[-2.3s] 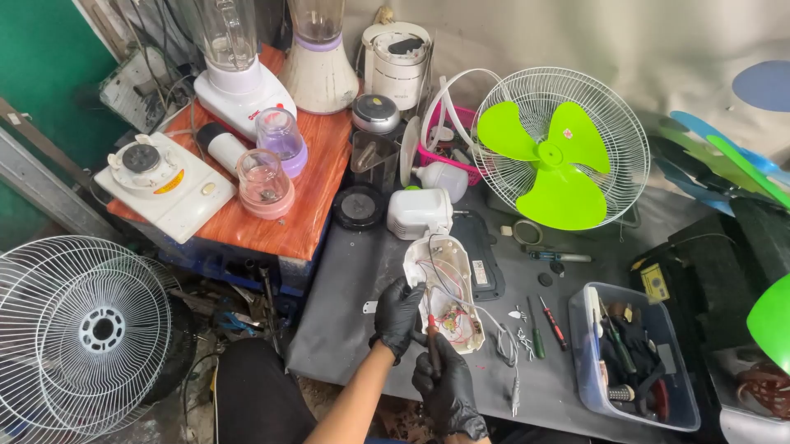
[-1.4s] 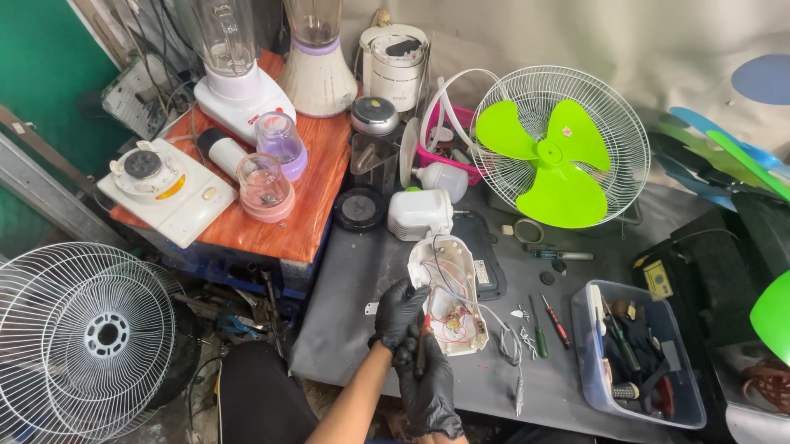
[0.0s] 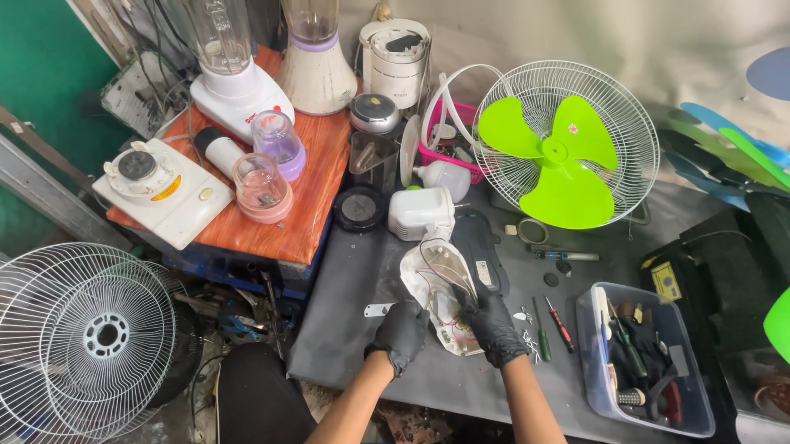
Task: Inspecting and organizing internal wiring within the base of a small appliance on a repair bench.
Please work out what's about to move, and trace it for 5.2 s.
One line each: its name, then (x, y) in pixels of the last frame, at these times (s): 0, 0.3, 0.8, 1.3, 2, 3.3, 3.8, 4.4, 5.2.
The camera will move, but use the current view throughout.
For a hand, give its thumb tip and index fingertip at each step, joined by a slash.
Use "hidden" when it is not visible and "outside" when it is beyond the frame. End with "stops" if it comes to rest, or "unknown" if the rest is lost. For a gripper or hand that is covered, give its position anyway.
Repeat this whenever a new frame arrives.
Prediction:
white fan base with motor housing: (438, 284) (440, 284) (442, 284) (435, 282) (419, 283) stops
screwdriver with red and brown handle: (417, 323) (411, 339) (405, 340) (399, 340) hidden (379, 337) stops
left hand: (426, 314)/(423, 323) (431, 313)/(430, 323) (431, 336)/(427, 334) (425, 309)/(425, 323) (411, 323)/(405, 327) (406, 311)/(410, 321) (403, 325)/(409, 332) (401, 312)/(410, 322) (403, 304)/(406, 319)
right hand: (453, 309)/(457, 279) (464, 285)/(460, 279) (464, 282)/(459, 277) (460, 292)/(461, 283) (445, 293)/(450, 285) (448, 297)/(449, 296) stops

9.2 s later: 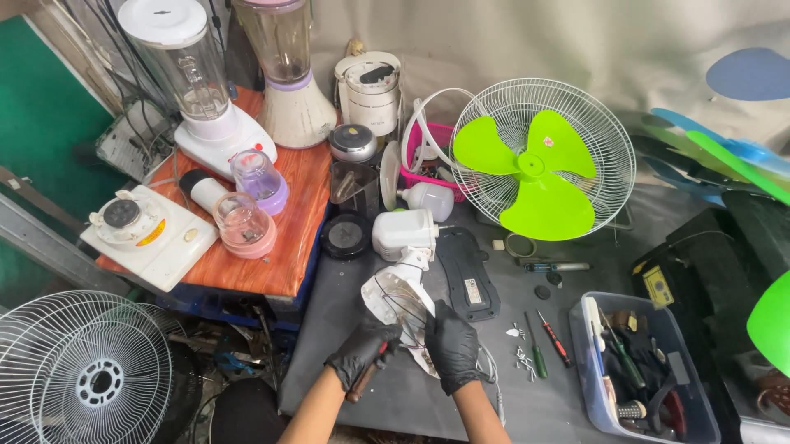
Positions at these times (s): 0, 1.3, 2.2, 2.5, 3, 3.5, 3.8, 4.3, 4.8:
screwdriver with red and brown handle: (378, 356) (374, 373) (393, 333) (391, 330) (392, 332) (389, 330) (376, 335) (369, 337) (356, 339)
left hand: (401, 328)/(396, 347) (396, 336)/(397, 350) (406, 323)/(401, 330) (404, 321)/(399, 325) (404, 321)/(399, 333) (399, 326)/(393, 337) (393, 331)/(388, 342) (391, 325)/(393, 336) (376, 324)/(377, 344)
right hand: (431, 315)/(436, 317) (431, 313)/(438, 315) (430, 313)/(439, 316) (432, 317)/(440, 318) (431, 316)/(440, 318) (432, 313)/(439, 316) (431, 312)/(439, 314) (432, 317)/(436, 299) (410, 351)/(403, 341)

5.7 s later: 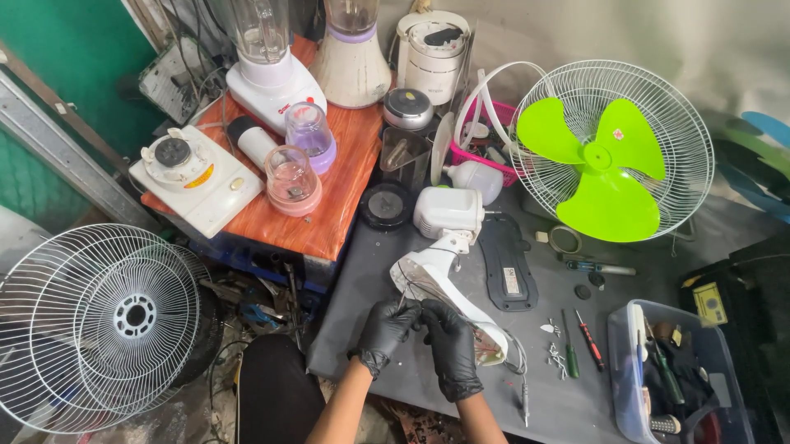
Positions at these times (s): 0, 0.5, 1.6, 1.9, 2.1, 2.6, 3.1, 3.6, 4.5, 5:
screwdriver with red and brown handle: (397, 312) (397, 318) (403, 330) (403, 327) (395, 330) (422, 337) (441, 339) (442, 341) (446, 339) (449, 342)
small brownish fan part: hidden hidden hidden hidden hidden (444, 334) (458, 339) (459, 335) (464, 339) (469, 341)
left hand: (417, 305)/(413, 326) (413, 310)/(409, 314) (436, 324)/(431, 329) (421, 324)/(424, 315) (406, 330)/(390, 341) (440, 341)/(439, 351) (446, 346)/(455, 334) (455, 344)/(459, 334) (456, 350)/(466, 337) (459, 347)/(468, 339)
right hand: (426, 314)/(416, 308) (446, 316)/(439, 308) (449, 321)/(442, 316) (449, 320)/(444, 316) (445, 321)/(441, 322) (449, 337)/(448, 335) (464, 343)/(466, 343) (459, 349)/(460, 340) (466, 349)/(473, 349) (471, 348)/(479, 352)

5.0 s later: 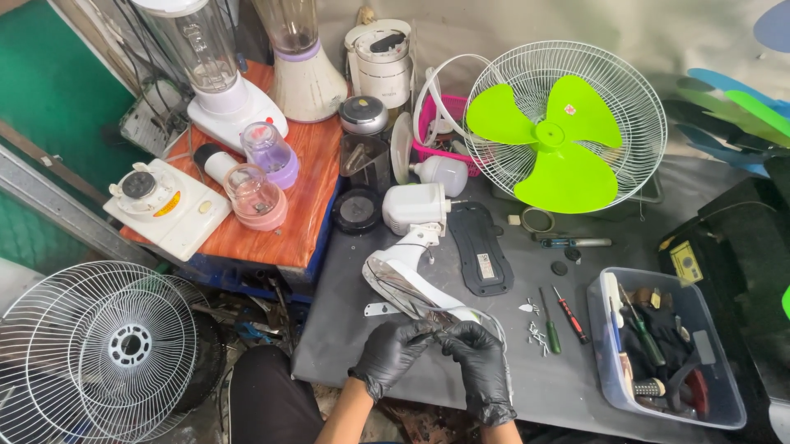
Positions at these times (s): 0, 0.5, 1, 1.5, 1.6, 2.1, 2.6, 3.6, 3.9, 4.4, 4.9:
screwdriver with red and brown handle: (420, 332) (425, 334) (458, 335) (464, 338) (463, 340) (449, 349) stops
small brownish fan part: (438, 328) (447, 332) (492, 336) (503, 344) (497, 345) (481, 339) (477, 330) stops
left hand: (429, 336)/(438, 327) (440, 335)/(445, 325) (491, 339)/(497, 325) (508, 342)/(484, 365) (497, 344)/(502, 350) (477, 339)/(477, 357) (476, 331)/(479, 338) (481, 331)/(484, 330) (480, 331)/(484, 325) (480, 331)/(481, 322) (478, 330)/(480, 330)
right hand: (439, 335)/(446, 338) (453, 332)/(452, 334) (500, 338)/(505, 336) (546, 353)/(533, 342) (540, 347)/(532, 347) (533, 340)/(528, 342) (491, 345)/(488, 345) (492, 339)/(488, 337) (489, 343)/(492, 337) (489, 336)/(490, 334) (496, 332)/(489, 319)

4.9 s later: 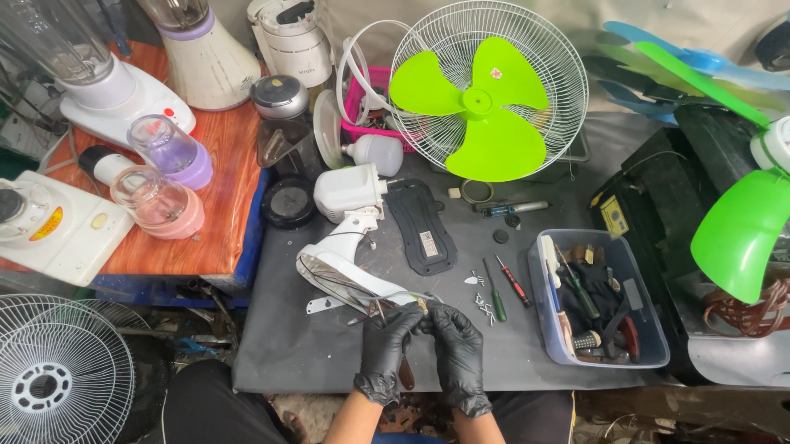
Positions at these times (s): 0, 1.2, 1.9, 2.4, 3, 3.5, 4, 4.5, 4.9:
white fan base with motor housing: (347, 268) (347, 268) (347, 268) (347, 268) (347, 268) (346, 271) (356, 270) (372, 255) (368, 255)
screwdriver with red and brown handle: (391, 339) (399, 343) (396, 340) (367, 337) (367, 332) (423, 298) (427, 296) (438, 291) (429, 297)
small brownish fan part: (423, 307) (478, 306) (475, 305) (475, 305) (475, 305) hidden hidden hidden hidden
left hand: (419, 312)/(421, 312) (426, 323)/(428, 303) (420, 317)/(422, 332) (370, 305)/(371, 326) (360, 314)/(369, 289) (326, 312)/(326, 298) (353, 322)/(351, 304) (381, 309)/(365, 275) (395, 299)/(358, 273)
right hand: (435, 312)/(428, 300) (474, 315)/(472, 312) (492, 310)/(488, 305) (376, 345)/(377, 318) (367, 340)/(359, 313) (404, 311)/(423, 283) (409, 302)/(405, 289) (419, 296)/(417, 297) (410, 301)/(414, 309)

